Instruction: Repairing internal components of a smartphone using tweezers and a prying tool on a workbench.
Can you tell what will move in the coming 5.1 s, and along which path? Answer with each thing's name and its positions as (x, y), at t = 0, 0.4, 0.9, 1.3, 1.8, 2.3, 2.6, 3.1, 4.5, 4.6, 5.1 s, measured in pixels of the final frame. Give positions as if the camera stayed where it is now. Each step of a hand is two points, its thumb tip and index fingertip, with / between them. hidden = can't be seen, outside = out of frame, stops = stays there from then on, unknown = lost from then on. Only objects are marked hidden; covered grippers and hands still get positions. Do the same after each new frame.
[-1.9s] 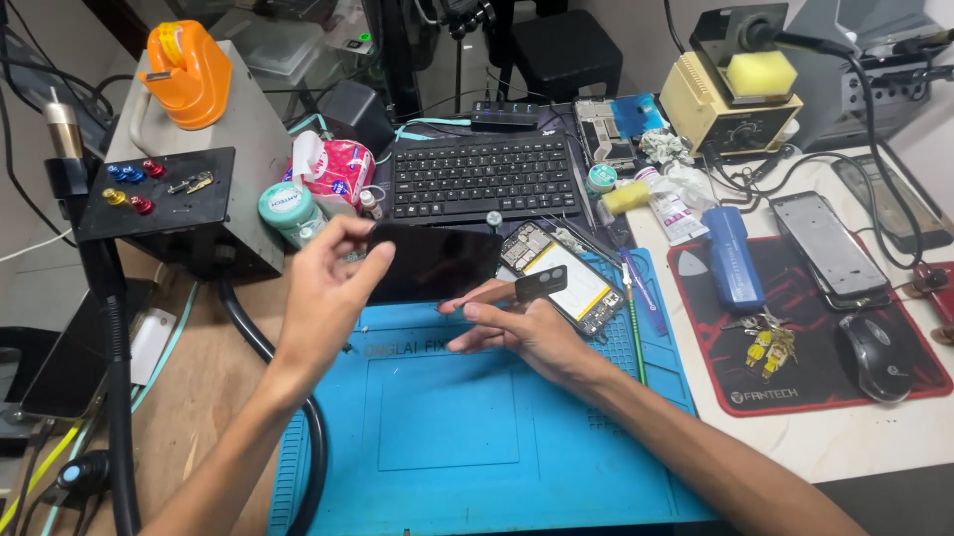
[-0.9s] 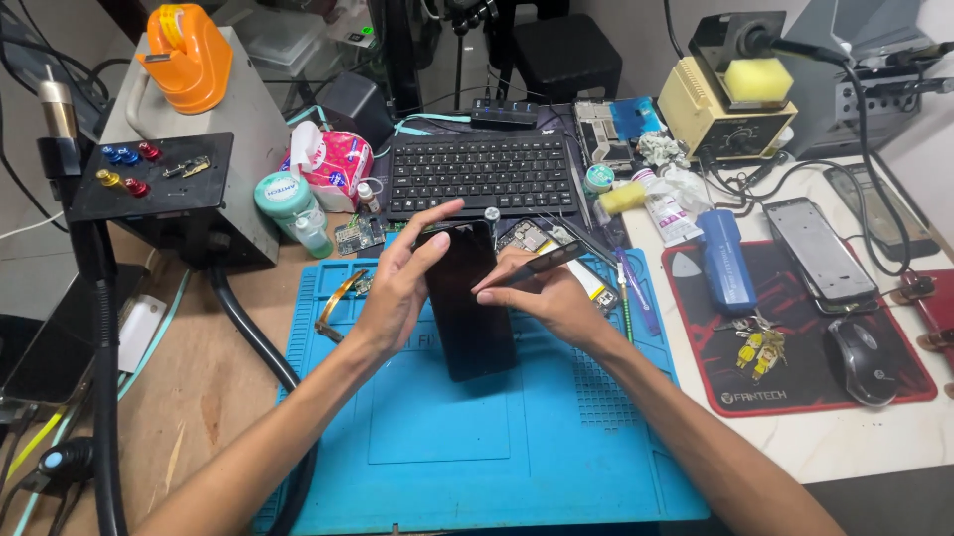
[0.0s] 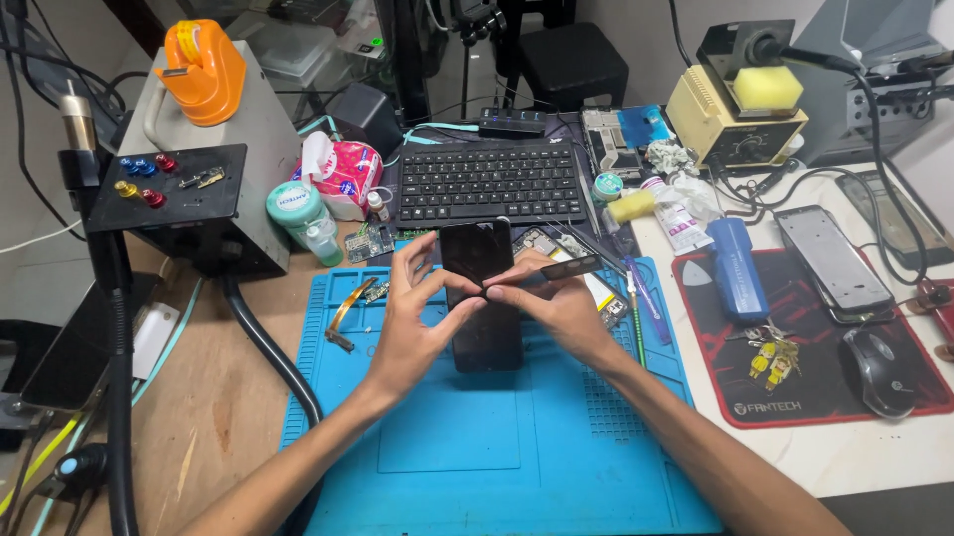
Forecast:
flat metal prying tool with black handle: (549, 272) (542, 280) (541, 287) (538, 294) (536, 286) (559, 283) (565, 282) (553, 305) (554, 294) stops
left hand: (484, 301)/(475, 289) (478, 304)/(471, 299) (468, 304)/(467, 294) (427, 260)/(416, 258) (417, 217)/(501, 247) (459, 220)/(496, 226) (457, 219)/(494, 221) (455, 225)/(493, 224) (465, 242)/(495, 238) (468, 241)/(498, 237) (460, 238)/(493, 233)
right hand: (492, 292)/(490, 283) (486, 300)/(486, 294) (482, 301)/(484, 293) (481, 309)/(479, 301) (476, 308)/(474, 301) (503, 270)/(504, 256) (516, 262)/(521, 249) (508, 268)/(514, 266) (501, 254)/(506, 250) stops

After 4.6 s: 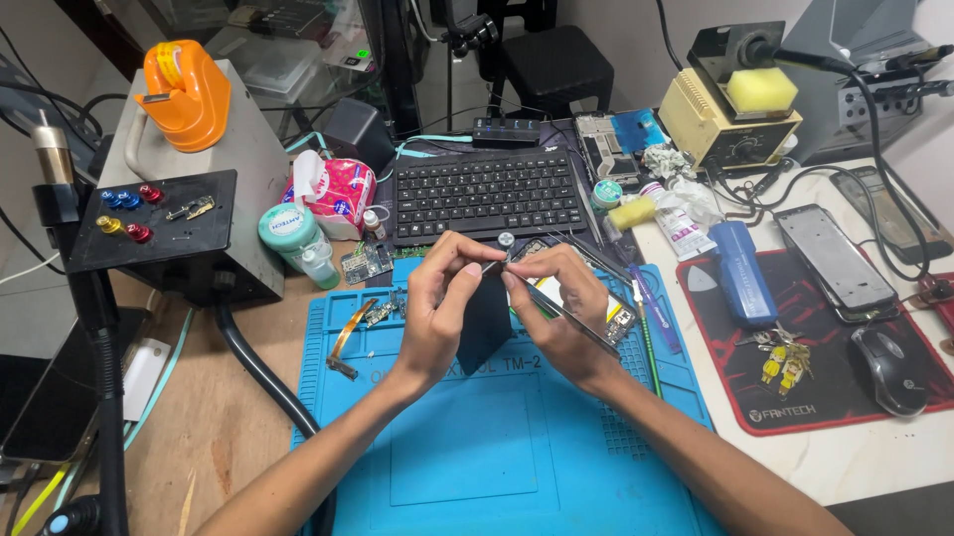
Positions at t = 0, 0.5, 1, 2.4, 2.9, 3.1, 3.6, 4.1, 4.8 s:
black smartphone screen panel: (483, 317) (479, 315) (478, 317) (468, 309) (470, 313) (473, 316) (478, 316) (465, 311) (458, 302)
flat metal prying tool with black handle: (565, 313) (567, 311) (568, 301) (545, 313) (550, 335) (548, 333) (560, 318) (546, 313) (540, 302)
left hand: (474, 264)/(504, 257) (466, 262)/(499, 253) (465, 261)/(494, 253) (449, 250)/(480, 247) (457, 255)/(488, 249) (467, 262)/(495, 257) (468, 262)/(496, 258) (449, 250)/(480, 247) (435, 239)/(467, 235)
right hand: (507, 275)/(510, 269) (505, 276)/(509, 270) (501, 272)/(503, 267) (501, 302)/(499, 307) (499, 298)/(504, 292) (489, 303)/(495, 296) (504, 279)/(513, 275) (489, 287)/(492, 288) (491, 298)/(492, 295)

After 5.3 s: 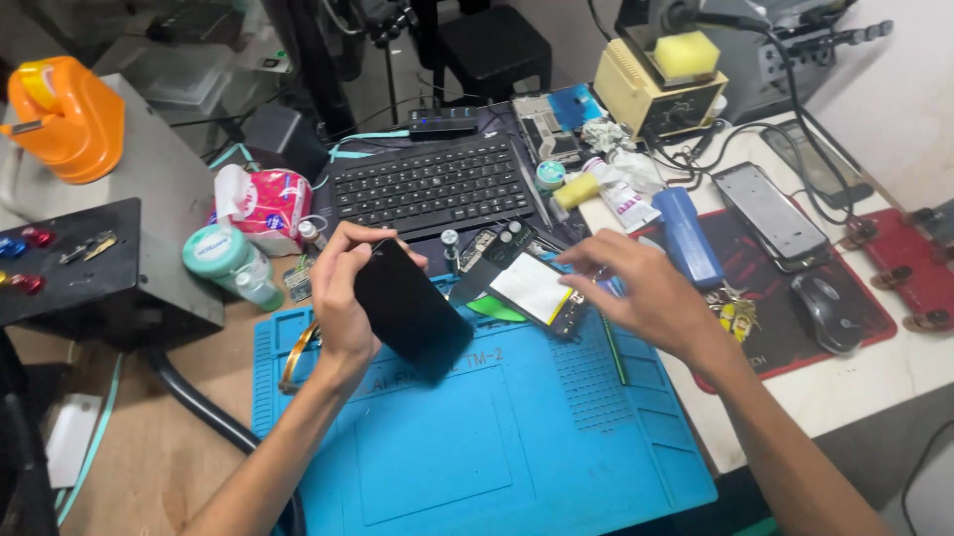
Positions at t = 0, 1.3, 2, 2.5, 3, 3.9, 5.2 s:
black smartphone screen panel: (410, 310) (517, 375) (514, 374) (514, 374) (493, 365) (387, 316) (384, 311)
flat metal prying tool with black handle: (493, 261) (621, 344) (615, 339) (615, 337) (595, 320) (483, 280) (484, 314)
black computer mouse: (826, 311) (814, 300) (814, 301) (815, 302) (812, 300) (800, 299) (800, 299)
left hand: (368, 251)/(399, 238) (487, 297)/(506, 297) (485, 298)/(504, 298) (485, 299)/(505, 296) (459, 289)/(481, 286) (358, 244)/(397, 238) (367, 249)/(404, 247)
right hand: (564, 285)/(560, 260) (778, 316)/(803, 276) (778, 314)/(802, 274) (782, 314)/(803, 276) (783, 313)/(801, 274) (478, 347)/(481, 303) (429, 317)/(434, 313)

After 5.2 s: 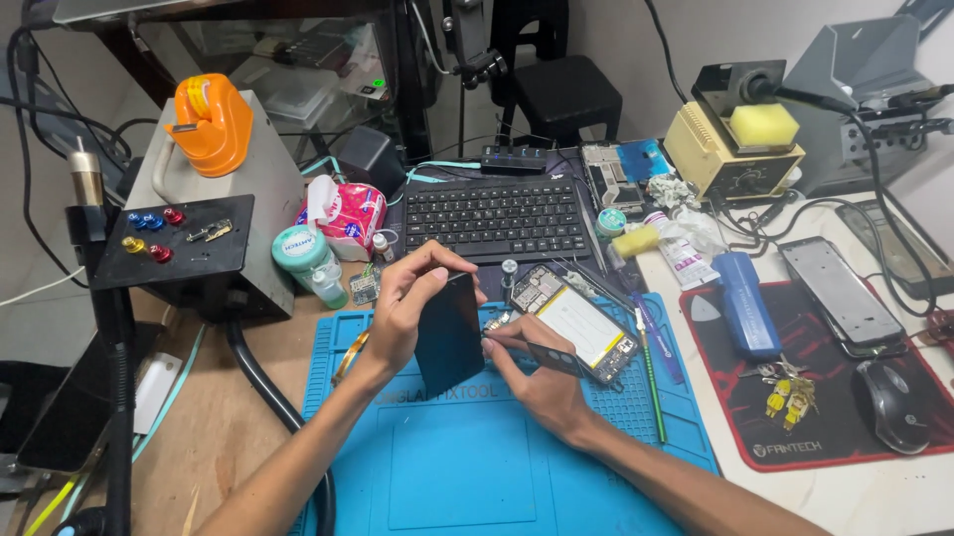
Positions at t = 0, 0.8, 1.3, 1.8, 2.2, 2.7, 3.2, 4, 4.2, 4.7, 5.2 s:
black smartphone screen panel: (449, 332) (452, 336) (449, 334) (458, 338) (463, 341) stops
flat metal prying tool with black handle: (537, 351) (539, 355) (555, 358) (541, 361) (548, 353) (545, 360) (555, 353) (558, 343) (561, 342) (562, 345) (552, 339)
left hand: (445, 272)/(478, 275) (449, 274)/(484, 277) (434, 269)/(466, 270) (447, 275)/(479, 273) (455, 281)/(488, 278) (454, 279)/(487, 276) (453, 282)/(489, 279) (452, 280)/(485, 278) (458, 286)/(491, 282) stops
right hand: (484, 344)/(488, 341) (497, 339)/(492, 340) (505, 332)/(505, 330) (493, 335)/(496, 331) (497, 325)/(500, 320) (494, 331)/(497, 326) (498, 326)/(502, 319) (500, 315)/(504, 307) (499, 314)/(505, 305) (502, 313)/(509, 305) (497, 307)/(502, 306)

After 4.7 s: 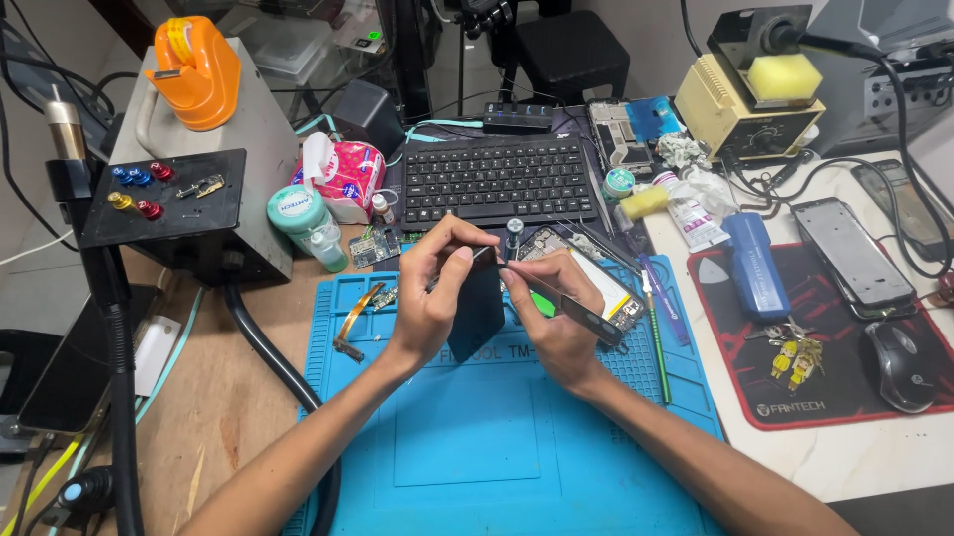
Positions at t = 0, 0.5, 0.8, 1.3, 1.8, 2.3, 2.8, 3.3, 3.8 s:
flat metal prying tool with black handle: (568, 305) (558, 299) (549, 306) (543, 322) (544, 316) (555, 328) (549, 299) (552, 293) (544, 307)
left hand: (464, 244)/(499, 241) (461, 244)/(494, 244) (449, 236)/(483, 237) (455, 234)/(486, 229) (463, 240)/(496, 240) (450, 231)/(486, 232) (452, 233)/(486, 229) (453, 239)/(487, 234) (449, 234)/(474, 231)
right hand: (506, 273)/(513, 266) (502, 266)/(507, 265) (496, 283)/(498, 281) (504, 303)/(503, 304) (509, 301)/(498, 302) (508, 289)/(508, 284) (492, 269)/(498, 258) (495, 260)/(496, 253) (500, 290)/(501, 292)

